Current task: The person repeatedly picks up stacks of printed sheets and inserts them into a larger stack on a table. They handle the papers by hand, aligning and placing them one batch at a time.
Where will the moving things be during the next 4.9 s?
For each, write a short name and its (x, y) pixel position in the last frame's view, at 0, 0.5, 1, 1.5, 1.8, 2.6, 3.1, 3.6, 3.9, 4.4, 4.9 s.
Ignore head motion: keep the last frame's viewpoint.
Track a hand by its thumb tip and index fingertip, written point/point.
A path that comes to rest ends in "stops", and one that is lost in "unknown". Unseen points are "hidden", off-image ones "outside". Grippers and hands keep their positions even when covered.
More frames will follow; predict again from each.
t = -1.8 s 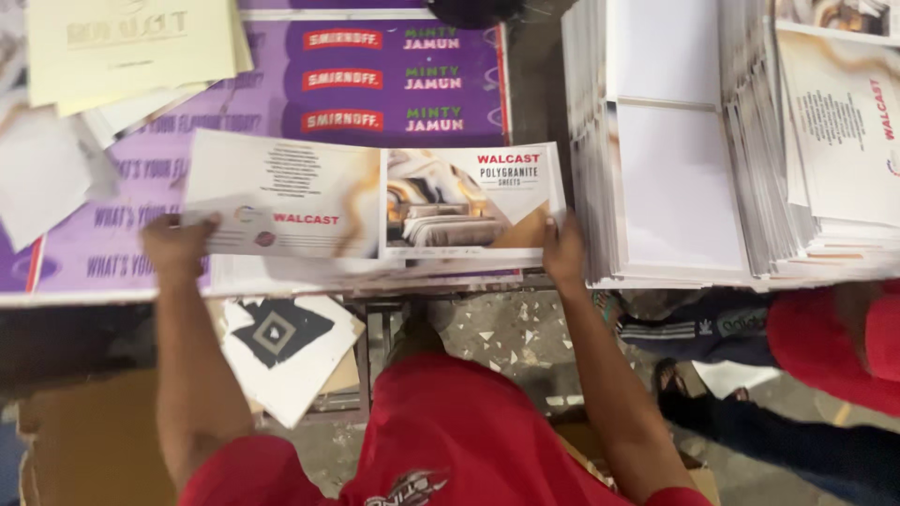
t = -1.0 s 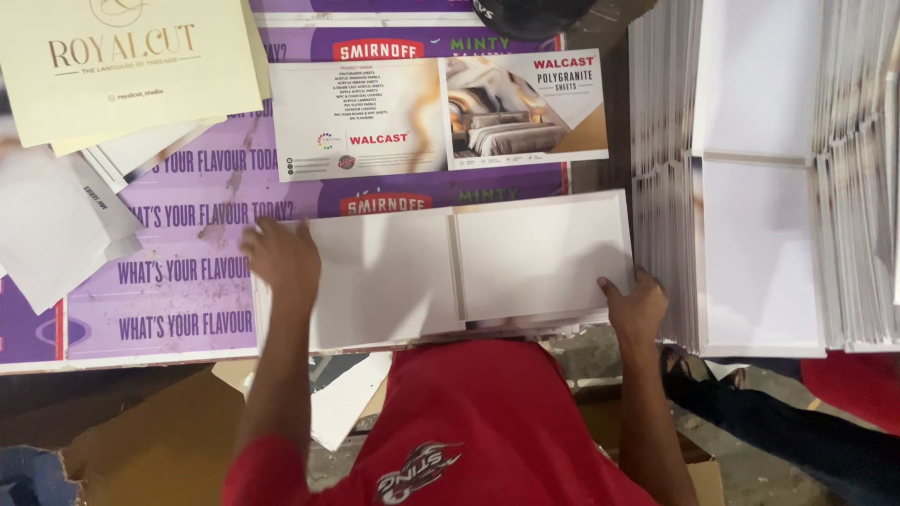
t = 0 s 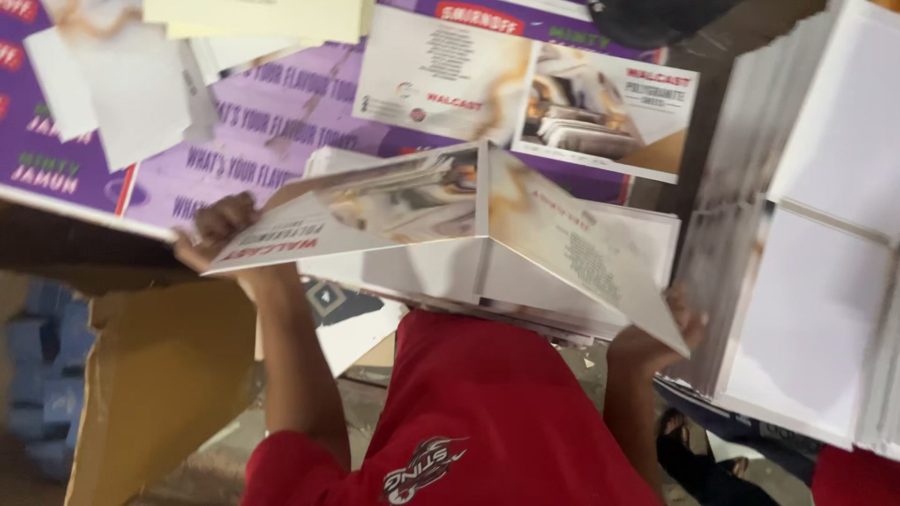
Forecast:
Walcast printed folder cover: (482, 194) (455, 243) (473, 246) (509, 83) (490, 93) (529, 117) stops
Walcast printed folder cover: (478, 270) (478, 270) (478, 270) (478, 270) (478, 270) (487, 238) (461, 268) (486, 216) (470, 220) (543, 180) (543, 27)
left hand: (170, 229)/(221, 240) (250, 201)/(252, 184) (473, 243)/(469, 182) (472, 103)/(474, 99) (476, 108)/(493, 96) (294, 160)/(250, 149) (264, 276)/(238, 254) (325, 293)/(325, 276) (320, 267)/(287, 258) (520, 133)/(524, 120) (466, 49)/(480, 48)
right hand: (692, 315)/(670, 293) (652, 293)/(643, 269) (881, 252)/(870, 237) (659, 214)/(698, 209) (603, 256)/(662, 249) (722, 279)/(727, 275) (715, 308)/(712, 291) (609, 222)/(664, 205) (625, 205)/(658, 194) outside (725, 185)/(759, 167)

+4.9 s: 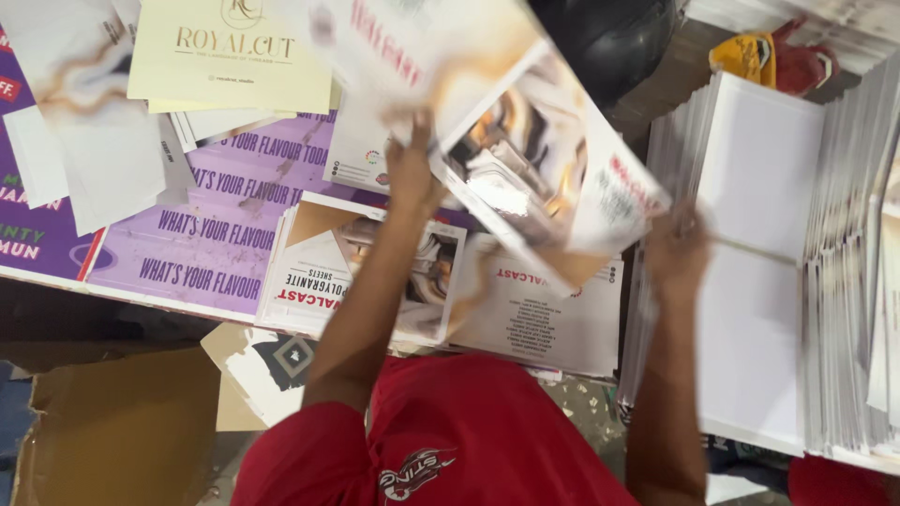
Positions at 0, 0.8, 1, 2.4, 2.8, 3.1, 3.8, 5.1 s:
Walcast printed folder cover: (485, 98) (471, 164) (471, 164) (471, 164) hidden hidden hidden hidden
Walcast printed folder cover: (456, 285) (456, 285) (453, 287) (516, 119) (460, 164) (466, 156) stops
Walcast printed folder cover: hidden hidden hidden (448, 291) (448, 291) (448, 291) (443, 274) (512, 189)
left hand: (422, 118)/(434, 117) (341, 224)/(304, 224) (328, 226)/(288, 236) (452, 110)/(454, 108) (444, 160)/(457, 156) (403, 196)/(380, 179) (176, 249)/(212, 245) (474, 198)/(485, 191)
right hand: (655, 222)/(680, 205) (571, 297)/(619, 295) (570, 297)/(620, 295) (755, 233)/(827, 223) (563, 303)/(617, 285) (566, 306)/(612, 293) (650, 297)/(635, 294) (876, 337)/(899, 324)

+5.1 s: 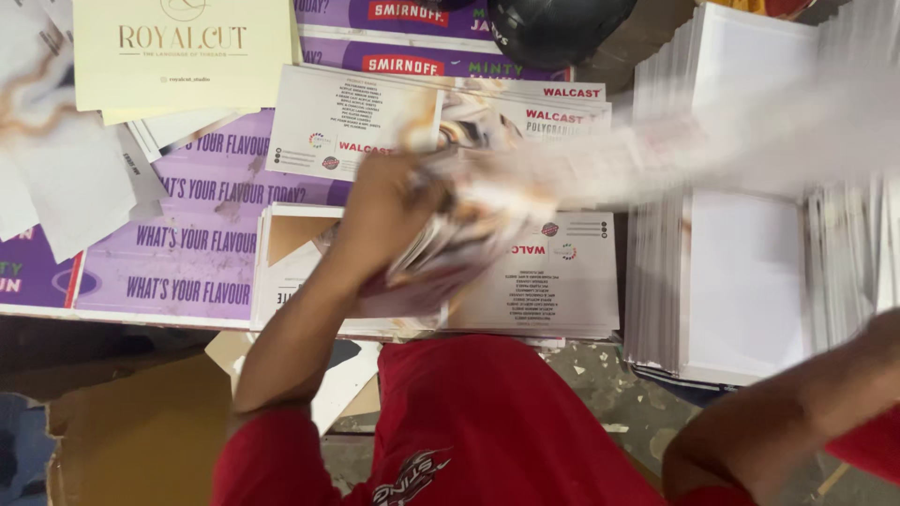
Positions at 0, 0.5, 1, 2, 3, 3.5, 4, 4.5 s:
Walcast printed folder cover: (471, 183) (419, 145) (435, 144) (435, 144) (435, 144) hidden hidden hidden
Walcast printed folder cover: (457, 288) (457, 288) (447, 271) (439, 279) (418, 81) (420, 132) stops
Walcast printed folder cover: hidden hidden hidden hidden (434, 281) (433, 277) (422, 296) (407, 302)
left hand: (445, 185)/(457, 176) (419, 153)/(422, 163) (394, 233)/(374, 198) (384, 260)/(357, 229) (388, 122)/(392, 119) (328, 203)/(273, 209) (162, 280)/(191, 267) (154, 308)/(166, 293)
right hand: (875, 279)/(899, 263) (548, 296)/(616, 254) (559, 296)/(617, 271) (528, 300)/(588, 262) (572, 281)/(625, 259) (553, 295)/(608, 270) (647, 284)/(621, 283) (603, 298)/(605, 270)

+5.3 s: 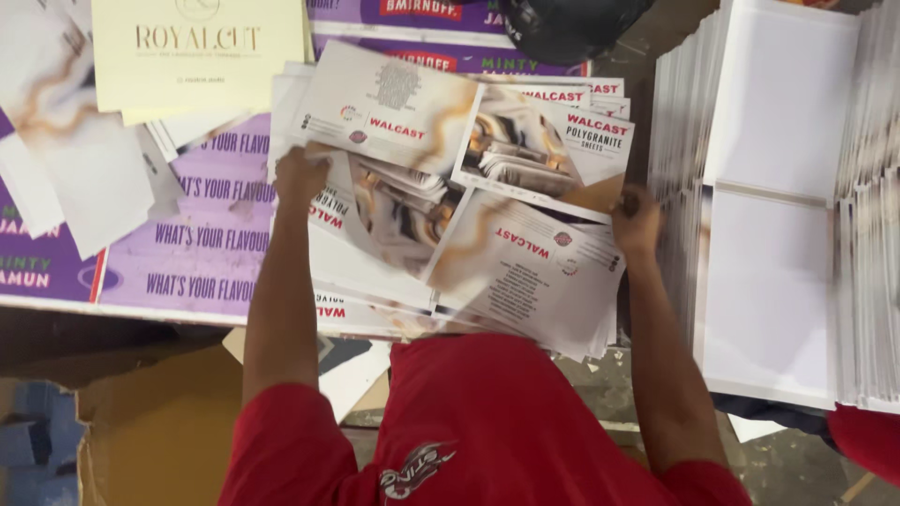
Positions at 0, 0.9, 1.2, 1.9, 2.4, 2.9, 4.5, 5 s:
Walcast printed folder cover: (447, 236) (462, 274) (437, 262) (492, 63) (496, 140) (481, 134) stops
Walcast printed folder cover: hidden hidden hidden (458, 275) (458, 275) (485, 272) (452, 109) (504, 155)
left hand: (335, 149)/(308, 139) (331, 254)/(275, 252) (285, 236)/(266, 241) unknown
right hand: (611, 194)/(620, 177) (508, 253)/(534, 221) (496, 254)/(514, 201) (561, 63)/(555, 68) (487, 164)/(477, 164) (460, 245)/(462, 203) (541, 40)/(538, 25) (524, 171)/(527, 160)

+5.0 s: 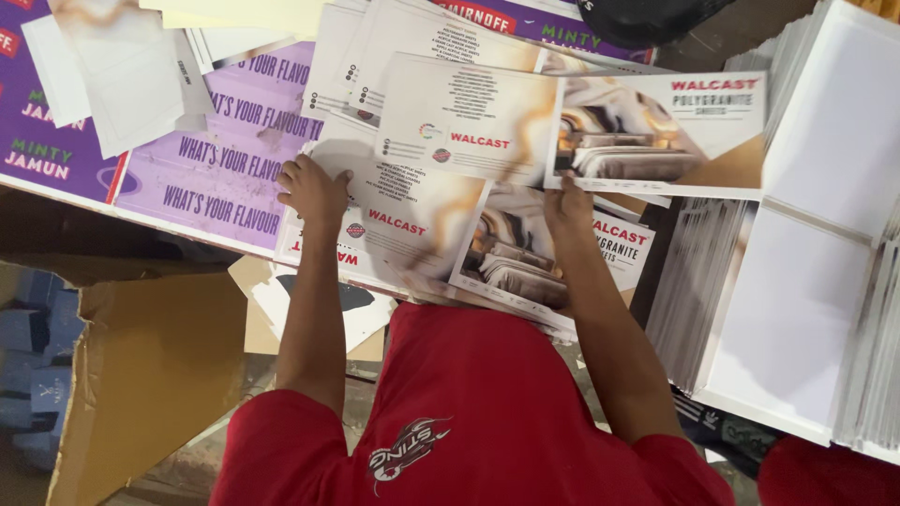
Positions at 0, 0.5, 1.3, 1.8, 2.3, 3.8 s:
Walcast printed folder cover: (554, 134) (514, 103) (512, 93) (512, 93) (512, 93) hidden
Walcast printed folder cover: (471, 232) (471, 232) (492, 244) (494, 247) (490, 255) (473, 96)
Walcast printed folder cover: hidden hidden hidden hidden (490, 202) (466, 231)
left hand: (356, 169)/(306, 155) (360, 188)/(314, 179) (345, 213)/(332, 209) (422, 205)/(397, 166) (317, 210)/(284, 179) (333, 163)/(295, 174)
right hand: (568, 155)/(574, 145) (506, 137)/(504, 129) (502, 232)/(521, 192) (502, 201)/(519, 182) (642, 276)/(677, 258) (615, 211)/(644, 215)

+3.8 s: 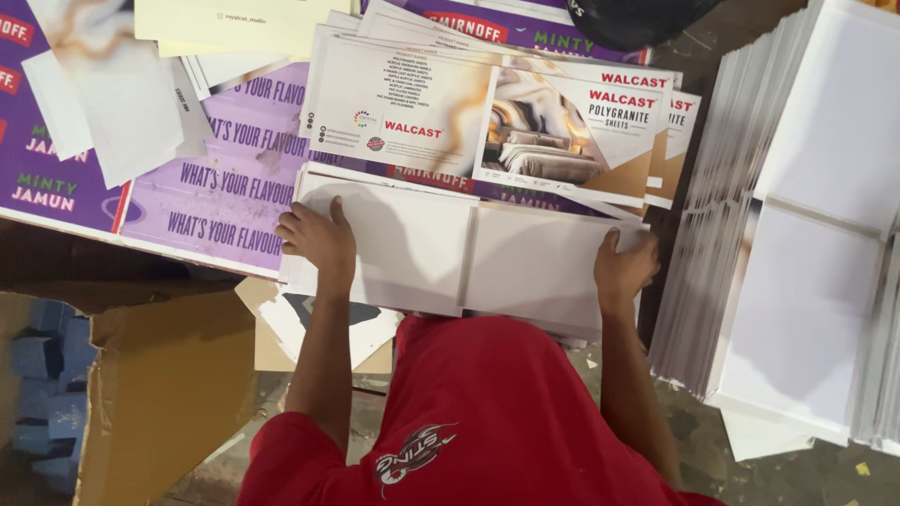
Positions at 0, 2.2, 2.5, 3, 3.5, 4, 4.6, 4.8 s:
Walcast printed folder cover: (468, 257) (527, 64) (497, 123) (497, 123) (497, 123) (497, 123) hidden hidden
Walcast printed folder cover: hidden (461, 260) (461, 260) (460, 260) (461, 250) (536, 137) (475, 115) (475, 115)
left hand: (335, 196)/(299, 209) (521, 69)/(535, 47) (359, 182)/(318, 165) (352, 200)/(315, 202) (385, 215)/(362, 166) (472, 105)/(477, 108) (427, 157)/(402, 155) (417, 210)/(403, 173)
right hand: (615, 229)/(644, 231) (609, 108)/(591, 92) (556, 179)/(561, 172) (578, 259)/(650, 244) (659, 259)/(660, 257) (819, 218)/(857, 206) (583, 270)/(640, 256) (583, 273)/(640, 255)

